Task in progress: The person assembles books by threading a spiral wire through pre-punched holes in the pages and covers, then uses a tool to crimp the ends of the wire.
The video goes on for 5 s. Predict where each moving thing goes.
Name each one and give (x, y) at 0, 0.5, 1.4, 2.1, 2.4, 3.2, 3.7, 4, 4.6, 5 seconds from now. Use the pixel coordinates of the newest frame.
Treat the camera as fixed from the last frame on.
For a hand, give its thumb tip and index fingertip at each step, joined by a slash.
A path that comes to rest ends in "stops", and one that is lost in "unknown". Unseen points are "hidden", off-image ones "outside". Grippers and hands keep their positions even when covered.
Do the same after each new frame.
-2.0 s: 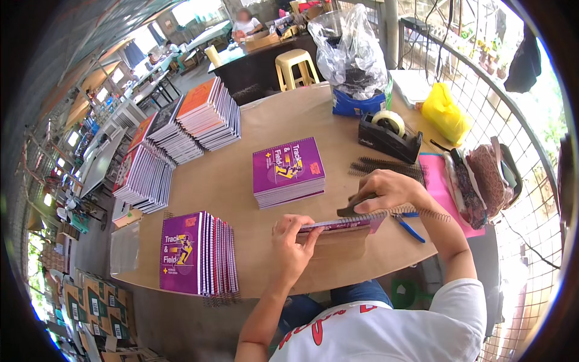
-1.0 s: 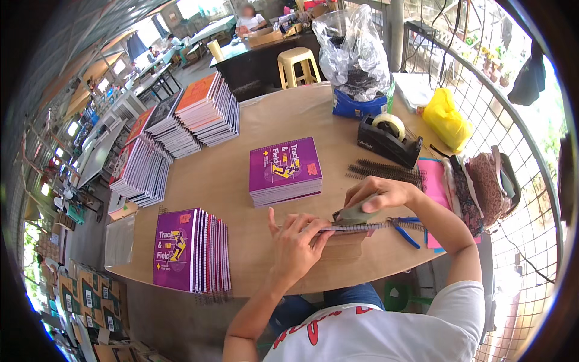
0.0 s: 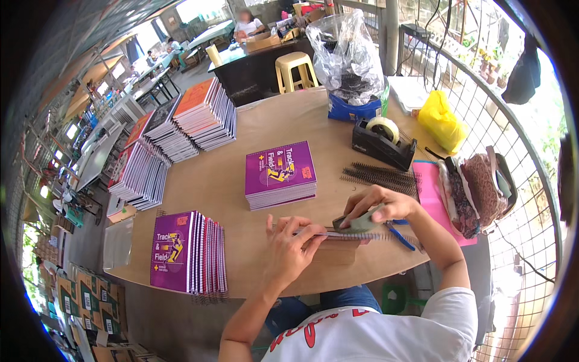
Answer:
purple Track & Field notebook: (335, 237) (332, 236) (338, 233) (328, 232) (319, 233) (332, 233) (333, 232) (335, 232) (337, 230) (335, 226)
dark green rubber pad: (358, 222) (348, 227) (336, 228) (312, 220) (305, 223) (297, 210) (300, 206) (320, 212) stops
blue-handled pliers: (398, 231) (398, 231) (398, 231) hidden hidden hidden hidden (394, 225) (268, 197) (303, 209)
black spiral wire coil: (373, 236) (374, 236) (367, 231) (353, 227) (338, 233) (343, 227) (341, 226) (342, 227) (344, 223) (340, 217)
left hand: (322, 236)/(321, 231) (323, 236)/(322, 232) (305, 234)/(304, 228) (294, 231)/(292, 223) (287, 230)/(283, 224) (295, 228)/(275, 203) (298, 230)/(274, 206) (301, 230)/(292, 222) (302, 227)/(293, 221) (298, 220)/(293, 216)
right hand: (368, 225)/(346, 218) (358, 231)/(340, 221) (340, 226)/(329, 216) (330, 212)/(315, 211) (317, 223)/(310, 215) (308, 217)/(311, 211) (319, 210)/(311, 198) (399, 232)/(403, 218) (297, 216)/(294, 212) (322, 205)/(321, 194)

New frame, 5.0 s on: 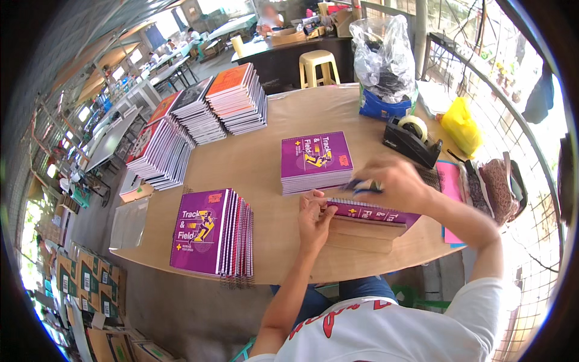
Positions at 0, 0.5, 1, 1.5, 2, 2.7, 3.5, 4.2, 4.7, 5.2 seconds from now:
purple Track & Field notebook: (371, 213) (200, 211) (198, 239) (199, 229) stops
purple Track & Field notebook: (316, 154) (316, 154) (316, 154) (308, 155) (308, 180) (301, 187) (331, 208) (331, 211) (335, 211) (336, 219)
blue-handled pliers: (360, 186) (411, 209) (411, 208) (426, 206) stops
wooden book stand: (361, 234) (361, 234) (361, 234) (354, 223) stops
black spiral wire coil: hidden hidden hidden hidden hidden hidden (410, 180) (411, 188) (412, 200) (421, 194)
left hand: (335, 206)/(330, 201) (226, 138)/(219, 140) (218, 187)/(218, 173) (281, 160)/(273, 160) (280, 184)/(260, 162) (279, 189)/(265, 170) (306, 220)/(287, 201) (373, 203)/(371, 198) (373, 207)/(373, 203) (365, 231)/(374, 223)
right hand: (365, 190)/(364, 179) (411, 216)/(415, 203) (414, 211)/(422, 194) (385, 231)/(384, 204) (349, 185)/(350, 176) (334, 190)/(334, 177) (390, 177)/(391, 171) (389, 199)/(385, 192) (387, 211)/(386, 203) (393, 224)/(391, 217)

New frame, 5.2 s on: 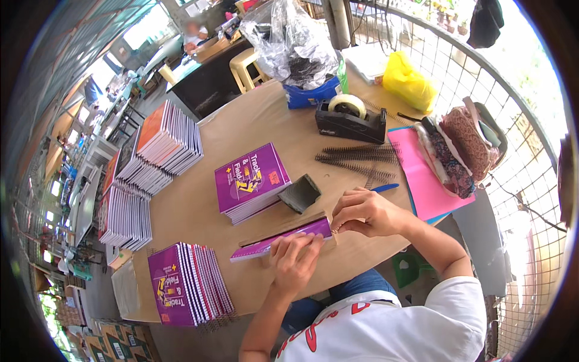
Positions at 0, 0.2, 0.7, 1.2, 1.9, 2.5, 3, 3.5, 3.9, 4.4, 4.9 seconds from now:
dark green rubber pad: (299, 194) (299, 194) (299, 194) (299, 194) (298, 196) (333, 194) (330, 212) (319, 209) (345, 192) (354, 216) (327, 205)
black spiral wire coil: (364, 190) (359, 187) (360, 214) (377, 214) (363, 217) (363, 224) (367, 216) (344, 204) (356, 204) (363, 232) (373, 207)
left hand: (316, 246)/(320, 237) (315, 245)/(319, 239) (317, 235)/(316, 230) (313, 239)/(314, 235) (329, 236)/(323, 225) (328, 234)/(322, 227) (315, 232)/(306, 229) (316, 233)/(307, 227) (334, 224)/(331, 210) (317, 228)/(312, 219) (311, 230)/(301, 226)
right hand: (341, 234)/(335, 229) (338, 237)/(333, 232) (335, 236)/(330, 226) (324, 245)/(324, 230) (292, 195)/(307, 171) (338, 212)/(329, 187) (335, 213)/(324, 207) (327, 211)/(318, 203) (345, 175)/(328, 193) (353, 204)/(341, 208) (325, 211)/(320, 202)

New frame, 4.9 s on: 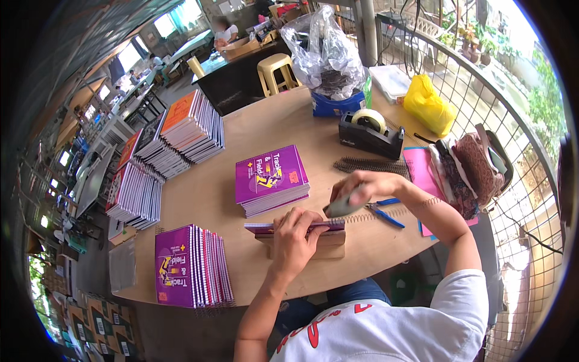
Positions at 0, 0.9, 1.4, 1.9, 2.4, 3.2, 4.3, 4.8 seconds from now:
purple Track & Field notebook: (296, 228) (310, 228) (320, 225) stops
dark green rubber pad: (346, 204) (337, 212) (337, 201) (345, 206) (328, 212) (315, 205) (288, 212) (296, 207)
black spiral wire coil: (385, 214) (377, 222) (377, 216) (369, 220) (362, 225) (344, 220) (337, 220) (335, 219)
left hand: (325, 228)/(316, 221) (309, 230)/(281, 222) (315, 227)/(287, 222) (316, 228)/(287, 222) (318, 228)/(286, 220) (287, 227)/(275, 221) (285, 227)/(259, 209) (287, 228)/(270, 213)
right hand: (341, 210)/(336, 204) (341, 216)/(329, 210) (339, 209)/(337, 202) (340, 216)/(325, 213) (334, 212)/(322, 207) (311, 213)/(304, 207) (287, 217)/(288, 212) (359, 203)/(357, 186)

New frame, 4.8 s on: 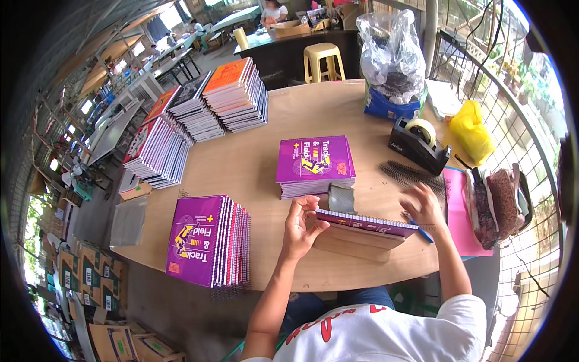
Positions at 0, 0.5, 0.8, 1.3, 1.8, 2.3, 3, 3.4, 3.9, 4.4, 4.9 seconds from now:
purple Track & Field notebook: (365, 224) (366, 224) (370, 225) (367, 223) (371, 220) (196, 230) (196, 236) stops
purple Track & Field notebook: (315, 158) (315, 158) (315, 158) (315, 158) (315, 158) (315, 158) (315, 158) (319, 145) (279, 196) (318, 201) (330, 221)
blue-handled pliers: (420, 230) (395, 193) (336, 173) (405, 173) (421, 228) (422, 231) (442, 226) stops
wooden book stand: (356, 243) (356, 243) (356, 243) (356, 243) (356, 243) (356, 243) (354, 230) (351, 237) stops
black spiral wire coil: (377, 220) (377, 218) (382, 220) (376, 216) (382, 209) (220, 237) (218, 242) stops
left hand: (331, 219)/(316, 199) (329, 212)/(325, 208) (333, 211)/(327, 209) (340, 214)/(317, 196) (347, 211)/(364, 195) (160, 234)/(159, 222) (278, 163)/(267, 154) (284, 155)/(275, 153) (261, 206)/(246, 186) (290, 210)/(275, 188) (303, 235)/(280, 213)
right hand: (400, 210)/(402, 193) (399, 198)/(397, 176) (342, 204)/(338, 200) (402, 187)/(403, 176) (421, 233)/(426, 218) (423, 234)/(428, 218) (383, 231)/(390, 201) (392, 202)/(416, 169) (321, 198)/(326, 190) (358, 205)/(361, 193) (396, 194)/(401, 187)

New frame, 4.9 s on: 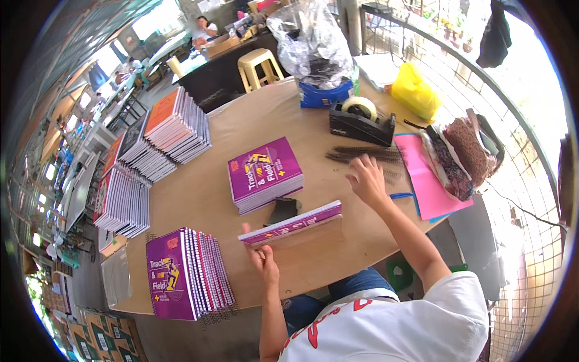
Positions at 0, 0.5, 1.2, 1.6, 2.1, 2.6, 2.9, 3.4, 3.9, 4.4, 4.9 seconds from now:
purple Track & Field notebook: (291, 224) (288, 225) (288, 228) (289, 227) (290, 227) (291, 234) (291, 232) (291, 230) (292, 231) (303, 225) (300, 224)
dark green rubber pad: (283, 211) (283, 211) (283, 211) (283, 211) (283, 211) (283, 211) (283, 211) (283, 211) (283, 211) (289, 212) (352, 198)
black spiral wire coil: (366, 160) (371, 161) (367, 184) (368, 187) (368, 192) (370, 207) (370, 204) (374, 196) (378, 207) (377, 207) (376, 196)
left hand: (267, 246)/(240, 231) (329, 214)/(324, 198) (340, 212)/(329, 205) (328, 212)/(325, 206) (327, 212)/(325, 208) (329, 238)/(338, 230) (331, 230)/(334, 225) (324, 220)/(326, 214) (329, 229)/(333, 220) (349, 222)/(342, 215) (324, 221)/(316, 217)
right hand: (349, 178)/(353, 170) (360, 169)/(346, 155) (347, 200)/(340, 194) (346, 204)/(340, 198) (346, 207)/(342, 202) (351, 226)/(346, 223) (352, 225)/(345, 218) (343, 217)/(340, 208) (340, 230)/(337, 217) (291, 223)/(282, 207) (352, 202)/(338, 198)

